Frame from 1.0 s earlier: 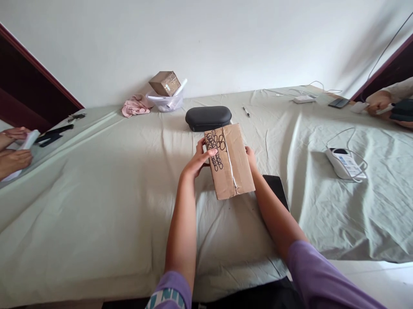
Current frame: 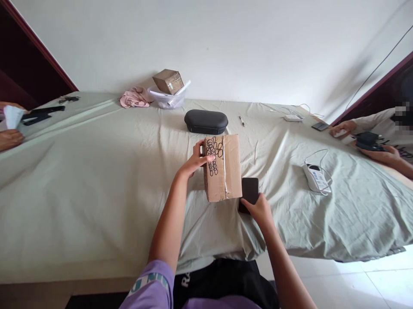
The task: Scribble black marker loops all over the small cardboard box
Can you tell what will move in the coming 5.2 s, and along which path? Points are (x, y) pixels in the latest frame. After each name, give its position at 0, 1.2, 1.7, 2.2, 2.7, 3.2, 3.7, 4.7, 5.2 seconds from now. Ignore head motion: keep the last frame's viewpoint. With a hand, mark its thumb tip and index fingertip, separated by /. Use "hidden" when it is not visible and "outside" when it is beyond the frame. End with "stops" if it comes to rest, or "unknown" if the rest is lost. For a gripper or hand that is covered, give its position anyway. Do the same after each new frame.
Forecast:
small cardboard box with black scribbles: (223, 167) (237, 165) (235, 158) (234, 152) (227, 170) (226, 168) (218, 163) (214, 161) (213, 161)
black smartphone: (249, 194) (224, 191) (224, 189) (233, 193) (261, 186) (250, 196) (251, 194) (256, 193) (256, 193)
left hand: (215, 156)/(208, 140) (200, 177)/(206, 186) unknown
right hand: (241, 198)/(252, 193) (225, 172)/(205, 169) (228, 171)/(208, 166) (238, 176)/(219, 173) (273, 178)/(258, 173) (256, 189)/(251, 191) (253, 189)/(254, 187) (231, 168)/(234, 166) (232, 166)/(234, 167)

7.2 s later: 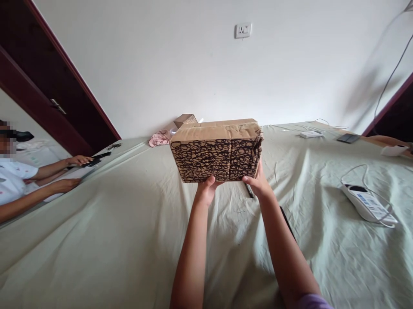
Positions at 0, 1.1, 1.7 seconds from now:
small cardboard box with black scribbles: (217, 153) (226, 167) (230, 167)
left hand: (212, 176)/(208, 157) (215, 178)/(202, 155) (233, 184)/(206, 152)
right hand: (242, 176)/(255, 144) (240, 170)/(264, 138) (242, 164)/(257, 141)

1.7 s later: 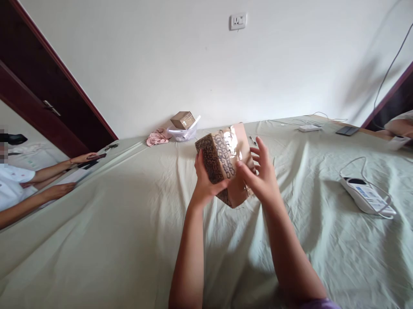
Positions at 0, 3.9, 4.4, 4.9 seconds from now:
left hand: (229, 181)/(202, 150) (198, 176)/(212, 162) (217, 184)/(201, 153) (207, 190)/(208, 165)
right hand: (237, 161)/(253, 136) (241, 163)/(227, 163) (237, 174)/(228, 165) unknown

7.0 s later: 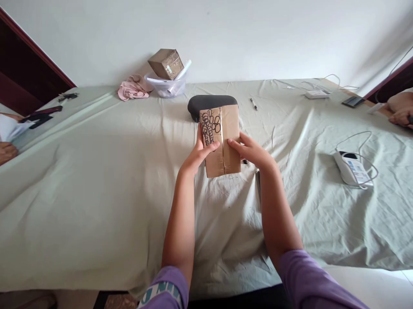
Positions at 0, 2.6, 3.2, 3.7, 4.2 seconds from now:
small cardboard box with black scribbles: (220, 141) (235, 151) (235, 151) (236, 154) (232, 150)
black marker: (245, 161) hidden hidden (269, 165) (283, 136)
left hand: (218, 141)/(202, 118) (221, 154)/(209, 127) (220, 153)/(209, 128) (219, 156)/(209, 128) (220, 149)/(208, 132)

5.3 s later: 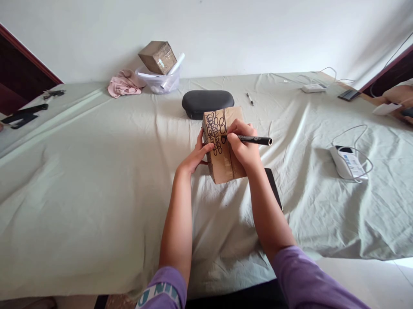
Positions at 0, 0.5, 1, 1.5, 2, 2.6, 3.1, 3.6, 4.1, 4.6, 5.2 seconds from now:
small cardboard box with black scribbles: (225, 145) (213, 143) (213, 147) (214, 146) (214, 148) (215, 149) (212, 148) (212, 149) (212, 148) (208, 150) (211, 151)
black marker: (249, 139) (297, 121) (243, 159) (238, 157) (238, 156) (238, 163) (241, 155) (244, 146) (247, 137) (234, 147) (244, 140)
left hand: (214, 143)/(202, 127) (200, 147)/(195, 129) (198, 149)/(197, 131) (199, 149)/(198, 131) (200, 149)/(200, 131) (200, 149)/(199, 132) (196, 148)/(198, 134) stops
right hand: (226, 134)/(230, 139) (300, 109)/(285, 116) (241, 161)/(235, 158) (238, 169)/(231, 161) (235, 168)/(232, 163) (232, 159)/(238, 144) (231, 153)/(230, 143) (235, 151)/(234, 149) (245, 140)/(243, 130) (233, 145)/(229, 138) (238, 138)/(240, 133)

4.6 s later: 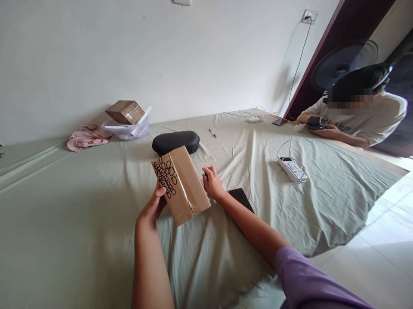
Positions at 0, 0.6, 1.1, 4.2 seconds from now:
small cardboard box with black scribbles: (181, 185) (184, 185) (184, 183) (190, 191)
black smartphone: (241, 202) (241, 202) (241, 202) (197, 156)
black marker: (206, 176) (211, 168) (209, 177) hidden
left hand: (165, 184)/(170, 174) (167, 184)/(171, 173) (166, 185)/(171, 172) (175, 184)/(175, 167)
right hand: (204, 175)/(199, 169) (205, 168)/(207, 163) (205, 166)/(209, 178) (214, 135)/(186, 139)

